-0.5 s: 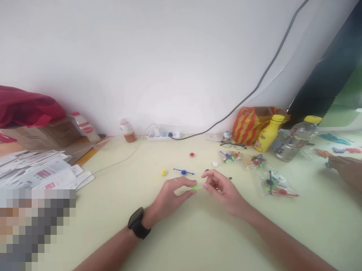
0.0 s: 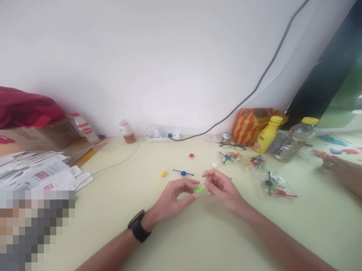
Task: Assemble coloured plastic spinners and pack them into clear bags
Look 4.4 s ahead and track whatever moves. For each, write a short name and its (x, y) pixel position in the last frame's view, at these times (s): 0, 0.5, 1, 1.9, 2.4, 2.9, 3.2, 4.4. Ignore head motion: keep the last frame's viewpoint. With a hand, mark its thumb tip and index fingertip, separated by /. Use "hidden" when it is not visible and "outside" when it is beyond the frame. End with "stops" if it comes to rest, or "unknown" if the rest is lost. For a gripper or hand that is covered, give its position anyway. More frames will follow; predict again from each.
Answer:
green plastic spinner: (197, 190) (195, 187) (192, 181) (189, 178) (189, 179) (190, 179) (189, 178) (184, 185)
black round spinner base: (207, 173) (207, 173) (207, 173) (207, 173) (207, 173) (208, 173) (202, 190) (200, 197)
black spinner arrow: hidden hidden hidden (223, 181) (218, 172) (218, 173) (213, 186) (211, 193)
left hand: (198, 195)/(200, 193) (194, 188)/(193, 184) (191, 183)/(190, 179) (187, 178)/(189, 176) (187, 178)/(190, 177) (187, 178)/(189, 176) (187, 178)/(188, 176) (188, 188)/(188, 183)
right hand: (205, 181)/(203, 179) (207, 190)/(200, 174) (219, 173)/(221, 193) (226, 181)/(227, 184) (221, 174)/(215, 172) (221, 176)/(215, 176) (217, 189)/(212, 192) (216, 196)/(211, 198)

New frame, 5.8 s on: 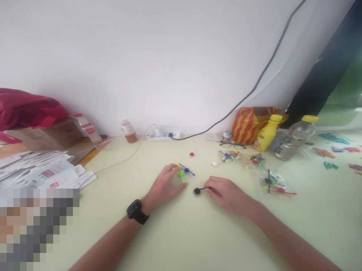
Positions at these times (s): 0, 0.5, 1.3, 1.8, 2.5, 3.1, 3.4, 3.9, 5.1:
black round spinner base: (197, 191) (197, 191) (192, 192) (194, 188) (194, 187) (192, 189) (195, 190) (195, 183) (193, 182)
black spinner arrow: (208, 188) (208, 189) (205, 184) (198, 186) (194, 190) (192, 190) (196, 190) (196, 186) (195, 183)
left hand: (185, 183)/(186, 170) (176, 175)/(179, 167) (196, 198)/(196, 194) (201, 197)/(201, 188) (198, 192)/(200, 188) (194, 192)/(198, 189) (198, 195)/(201, 190) (195, 186)/(195, 183) (192, 183)/(194, 179)
right hand: (210, 189)/(207, 195) (210, 189)/(208, 196) (208, 184)/(206, 190) (204, 184)/(201, 188) (201, 187)/(200, 185) (200, 186)/(201, 190) (202, 184)/(200, 187) (205, 184)/(200, 170) (202, 188)/(197, 182)

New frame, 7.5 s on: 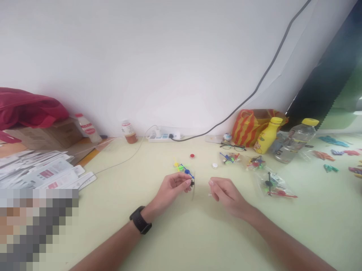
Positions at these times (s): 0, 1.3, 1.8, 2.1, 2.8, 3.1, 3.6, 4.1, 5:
black round spinner base: (192, 183) (184, 172) (168, 163) (158, 163) (172, 166) stops
black spinner arrow: (193, 184) (185, 173) (169, 162) (159, 163) (173, 166) stops
white round spinner base: (214, 165) (214, 165) (214, 165) (214, 169) (200, 195) (195, 203) (194, 200) (192, 189) (195, 192)
white spinner arrow: hidden (225, 167) (224, 167) (223, 169) (210, 192) (204, 195) (203, 181) (191, 194) (197, 192)
left hand: (192, 182)/(194, 181) (181, 169)/(185, 169) (164, 157)/(170, 159) (165, 163)/(162, 161) (169, 164)/(169, 160) (184, 185)/(184, 181) (197, 206)/(197, 201) (198, 197)/(198, 191) (196, 197)/(198, 194)
right hand: (211, 182)/(219, 200) (228, 168)/(224, 168) (228, 170)/(225, 172) (228, 172)/(224, 174) (215, 193)/(212, 197) (210, 193)/(204, 198) (209, 185)/(206, 178) (200, 190)/(201, 196) (202, 188)/(201, 190)

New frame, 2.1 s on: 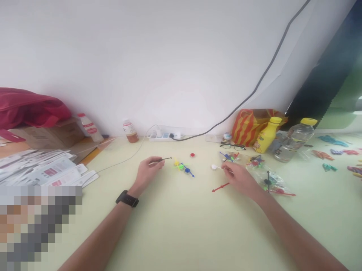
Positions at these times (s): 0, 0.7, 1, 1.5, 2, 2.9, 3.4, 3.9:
black round spinner base: (159, 162) (173, 165) stops
black spinner arrow: (160, 161) (173, 164) stops
white round spinner base: (214, 167) (199, 192) (195, 199) (194, 197) (191, 186) (195, 188) (195, 188) (196, 183)
white spinner arrow: (222, 168) (210, 190) (204, 193) (203, 179) (191, 191) (197, 190) (198, 189) (198, 187)
left hand: (166, 161)/(163, 160) (170, 163)/(169, 158) (184, 183)/(185, 179) (197, 203)/(197, 198) (198, 195)/(197, 189) (196, 194)/(198, 192) (199, 194)/(200, 191) (196, 187)/(195, 184)
right hand: (227, 171)/(224, 172) (214, 191)/(212, 195) (209, 191)/(204, 196) (209, 183)/(206, 177) (200, 188)/(200, 194) (202, 186)/(201, 188) (203, 183)/(201, 185) (208, 182)/(201, 175)

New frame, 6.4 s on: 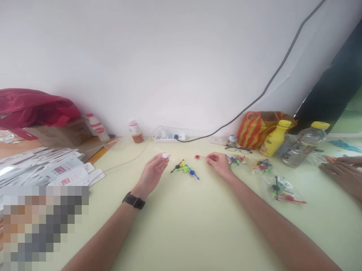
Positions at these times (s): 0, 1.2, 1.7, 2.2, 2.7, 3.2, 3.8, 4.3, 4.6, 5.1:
white round spinner base: (165, 156) (186, 180) stops
white spinner arrow: (165, 157) (187, 184) (188, 180) (188, 176) stops
red round spinner base: (197, 157) (211, 181) (206, 203) (206, 199) (205, 192) (205, 196) (208, 192) (207, 191) (202, 184) (203, 187)
red spinner arrow: (206, 158) (222, 184) (217, 199) (208, 199) (204, 195) (203, 198) (210, 195) (207, 191) (204, 185) (205, 187)
left hand: (164, 156)/(165, 155) (185, 183)/(189, 181) (194, 192)/(197, 181) (206, 205)/(207, 200) (208, 199)/(209, 193) (207, 200)/(209, 198) (207, 195)/(208, 192) (206, 192)/(205, 190) (201, 185)/(201, 184) (203, 188)/(202, 187)
right hand: (205, 158)/(207, 159) (224, 187)/(223, 189) (222, 199)/(222, 201) (216, 199)/(216, 200) (213, 195)/(212, 199) (214, 193)/(212, 193) (218, 187)/(214, 187) (226, 182)/(238, 212) (227, 179)/(233, 204) (219, 184)/(227, 202)

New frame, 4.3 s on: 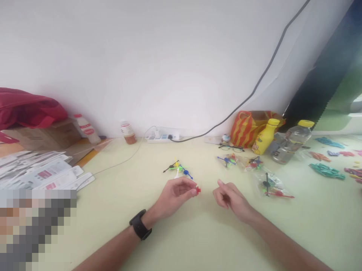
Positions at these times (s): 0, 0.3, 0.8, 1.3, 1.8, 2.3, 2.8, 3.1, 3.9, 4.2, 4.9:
green plastic spinner: (180, 169) (180, 169) (180, 169) (180, 169) (180, 169) (180, 169) (180, 169) (180, 169) (180, 169) (187, 183) (197, 193)
blue plastic spinner: (186, 172) (186, 172) (186, 172) (186, 172) (186, 172) (186, 172) (186, 172) (186, 172) (186, 172) (196, 187) (207, 196)
yellow plastic spinner: (176, 165) (176, 165) (176, 165) (176, 165) (176, 165) (176, 165) (176, 165) (176, 165) (176, 165) (191, 176) (204, 190)
black round spinner base: (171, 166) (171, 166) (171, 166) (171, 166) (171, 166) (171, 166) (171, 166) (171, 166) hidden hidden (187, 195)
black spinner arrow: (171, 166) (171, 166) (171, 166) (171, 166) (171, 166) (171, 166) (171, 166) (171, 166) (182, 173) (186, 176) (187, 194)
white round spinner base: (177, 176) (177, 176) (177, 176) (177, 176) (177, 176) (177, 176) (177, 176) (177, 176) (177, 176) (180, 185) (192, 196)
white spinner arrow: (178, 174) (178, 174) (178, 174) (178, 174) (178, 174) (178, 174) (178, 174) (178, 174) (178, 174) (180, 186) (192, 197)
red round spinner base: (198, 190) (194, 183) (195, 186) (197, 188) (200, 194) (201, 195) (201, 199) (201, 196) (199, 200) stops
red spinner arrow: (200, 190) (196, 184) (197, 186) (200, 189) (202, 196) (203, 196) (202, 199) (201, 196) (198, 200) stops
left hand: (198, 192)/(198, 189) (193, 185)/(193, 183) (195, 188)/(195, 187) (196, 193)/(196, 188) (200, 200)/(200, 194) (201, 203)/(199, 197) (203, 210)/(199, 204) (202, 210)/(195, 206) (185, 184)/(184, 168) (187, 186)/(195, 180) (199, 204)/(207, 187)
right hand: (218, 181)/(230, 209) (219, 177)/(225, 202) (212, 183)/(220, 200) (209, 184)/(216, 199) (207, 191)/(211, 200) (206, 191)/(211, 200) (207, 191)/(211, 201) (203, 200)/(207, 205) (205, 200)/(200, 204) (206, 199)/(202, 202) (207, 199)/(202, 188)

